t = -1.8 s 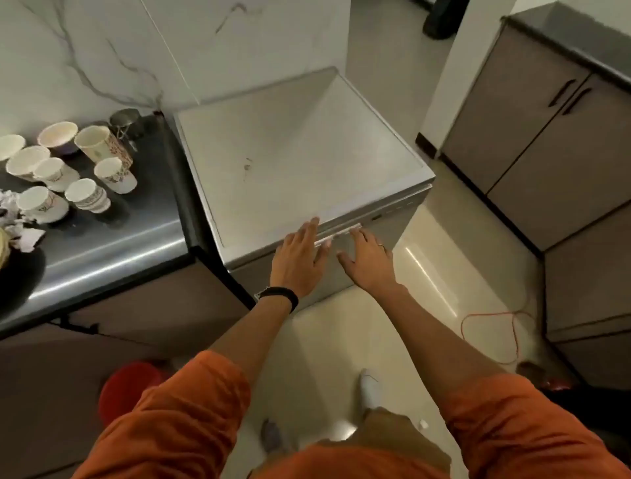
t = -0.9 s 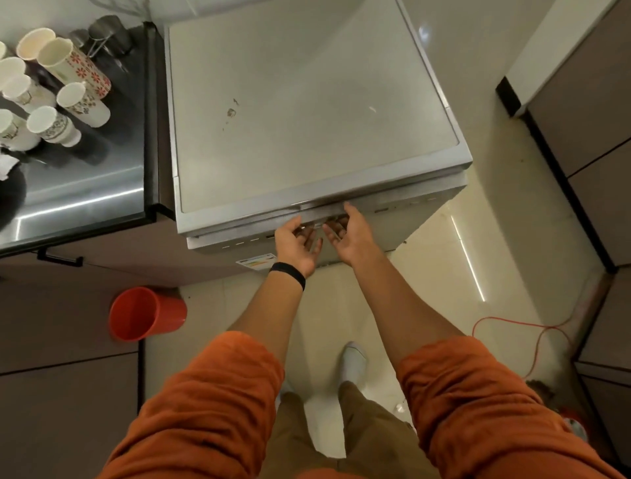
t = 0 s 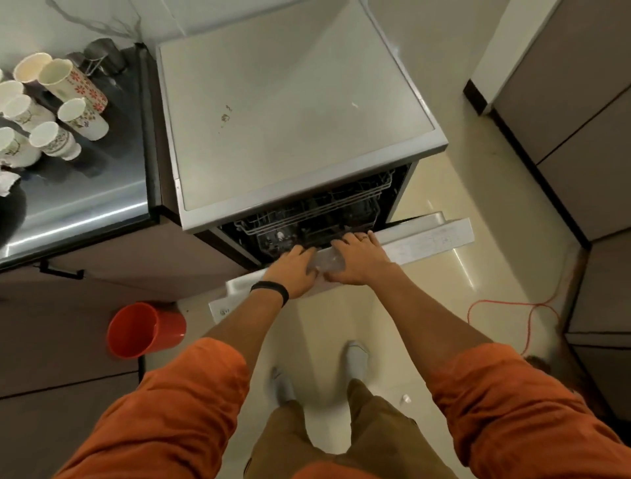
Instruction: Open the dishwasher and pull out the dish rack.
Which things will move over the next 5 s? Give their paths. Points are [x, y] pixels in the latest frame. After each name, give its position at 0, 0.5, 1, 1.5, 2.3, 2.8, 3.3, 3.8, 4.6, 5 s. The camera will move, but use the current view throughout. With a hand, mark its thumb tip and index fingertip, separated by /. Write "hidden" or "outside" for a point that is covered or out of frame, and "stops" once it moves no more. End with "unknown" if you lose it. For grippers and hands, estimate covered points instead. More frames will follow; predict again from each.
dishwasher door: [335, 259] [351, 313] [352, 327] [345, 315] [350, 338] stops
lower wire dish rack: [315, 229] [315, 229] [315, 229] [315, 229] [315, 229] [321, 220] [318, 234] [334, 288] [341, 313] [341, 313]
left hand: [316, 267]/[314, 248] [338, 362]/[347, 339] [361, 421]/[366, 394] [356, 416]/[363, 391] [311, 264]/[311, 244] [318, 253]/[318, 231] [330, 283]/[328, 267] [355, 356]/[355, 347] [343, 341]/[346, 318] [303, 243]/[300, 217]
right hand: [324, 273]/[334, 241] [345, 375]/[360, 328] [367, 423]/[377, 386] [363, 420]/[373, 383] [319, 274]/[322, 244] [325, 253]/[323, 226] [339, 286]/[335, 261] [365, 369]/[362, 340] [357, 348]/[354, 314] [313, 247]/[308, 215]

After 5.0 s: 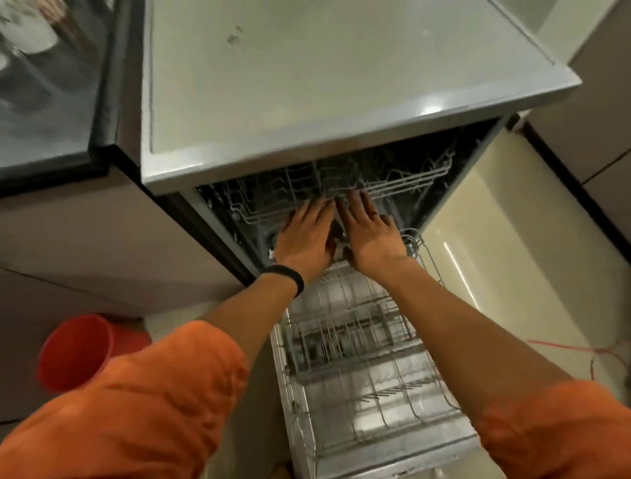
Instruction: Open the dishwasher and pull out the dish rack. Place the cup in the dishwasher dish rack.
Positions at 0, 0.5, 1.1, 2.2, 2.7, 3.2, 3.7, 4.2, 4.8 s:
upper wire dish rack: [330, 178] [335, 186] [356, 235] [380, 306] [381, 291] stops
small white patterned cup: [28, 28] [28, 28] [28, 28] [28, 28] [28, 28] [28, 28] [28, 28] [28, 28] [11, 11]
left hand: [330, 235]/[330, 195] [322, 237]/[317, 200] [360, 349]/[354, 313] outside/[394, 466] outside/[384, 438] outside outside outside outside
right hand: [344, 241]/[341, 194] [344, 243]/[340, 193] [393, 357]/[381, 301] outside/[422, 443] outside/[426, 451] [152, 387]/[144, 237] outside outside outside

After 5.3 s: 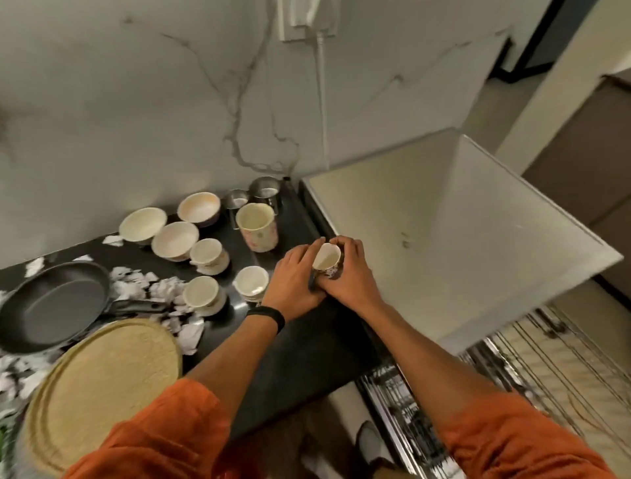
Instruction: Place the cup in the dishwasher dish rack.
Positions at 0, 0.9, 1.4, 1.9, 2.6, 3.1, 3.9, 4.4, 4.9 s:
small white patterned cup: [327, 260] [567, 417] [511, 429] [497, 436] [504, 439] stops
white teacup with dark pattern: [252, 283] hidden hidden hidden hidden hidden [260, 282] [347, 280] [520, 356]
left hand: [325, 290]/[321, 240] [586, 450]/[578, 404] [531, 451]/[526, 419] [503, 451]/[506, 427] [512, 456]/[509, 416] [516, 388]/[507, 359] [270, 301]/[260, 279] [337, 280]/[337, 280] [521, 372]/[512, 345]
right hand: [311, 276]/[333, 241] [580, 428]/[577, 407] [538, 436]/[528, 423] [521, 443]/[513, 429] [527, 444]/[525, 431] [529, 382]/[523, 366] [302, 315]/[300, 295] [339, 299]/[358, 261] [524, 387]/[514, 345]

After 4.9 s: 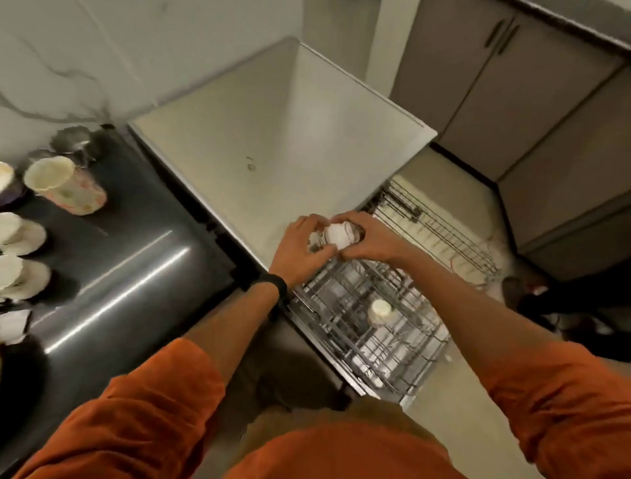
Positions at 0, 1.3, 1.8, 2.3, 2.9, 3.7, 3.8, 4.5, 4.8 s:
white teacup with dark pattern: [338, 235] [357, 297] stops
white teacup: [20, 278] [20, 278] [20, 278] [20, 278] [22, 271] [195, 212] [233, 212] [353, 258] [344, 266]
left hand: [335, 247]/[330, 228] [357, 308]/[354, 293] [355, 270]/[357, 263] [257, 226]/[259, 222] [11, 279]/outside [171, 217]/[166, 214] [215, 223]/[199, 193] [358, 266]/[354, 245] [347, 267]/[343, 260]
right hand: [343, 259]/[334, 227] [364, 296]/[361, 287] [366, 264]/[361, 262] [273, 224]/[274, 227] [38, 279]/[37, 276] [180, 205]/[190, 196] [217, 208]/[230, 194] [362, 253]/[357, 246] [353, 265]/[349, 258]

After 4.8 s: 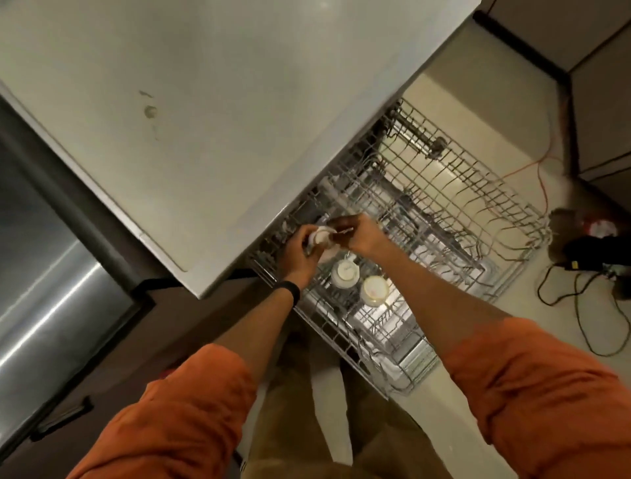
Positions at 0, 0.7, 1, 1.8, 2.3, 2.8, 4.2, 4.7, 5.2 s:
white teacup: outside outside outside outside outside outside [324, 234] [300, 221] [306, 225]
left hand: [325, 245]/[321, 235] [319, 258]/[319, 241] [328, 263]/[330, 246] [103, 251]/[110, 241] outside outside [318, 240]/[311, 222] [296, 229]/[293, 222] [300, 231]/[296, 219]
right hand: [334, 241]/[330, 229] [344, 248]/[340, 237] [349, 250]/[341, 244] [131, 236]/[138, 232] outside outside [332, 259]/[327, 221] [314, 211]/[309, 211] [321, 216]/[315, 211]

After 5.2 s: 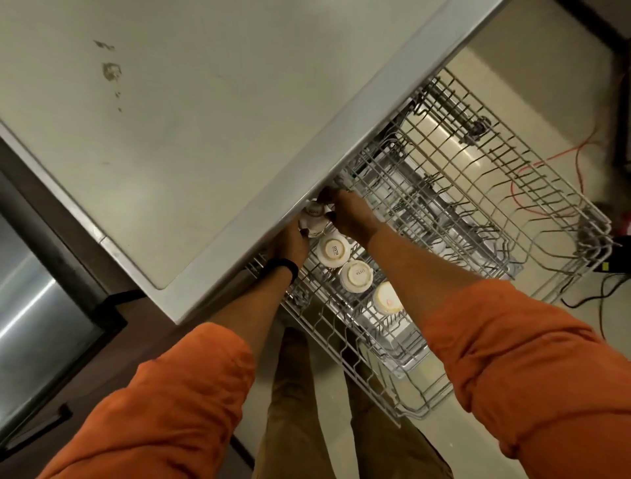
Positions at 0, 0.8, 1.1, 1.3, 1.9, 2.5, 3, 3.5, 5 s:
tall mug with red flowers: outside outside outside outside outside outside [289, 202] [459, 273] [403, 268]
left hand: [306, 225]/[303, 211] [335, 270]/[335, 242] [257, 262]/[266, 236] [126, 255]/[135, 225] outside outside [221, 209]/[208, 170] [500, 337]/[474, 256] [408, 266]/[407, 248]
right hand: [332, 209]/[325, 202] [355, 247]/[344, 234] [295, 239]/[287, 231] [167, 252]/[153, 238] outside outside [220, 280]/[288, 192] [526, 276]/[486, 271] [425, 278]/[437, 276]

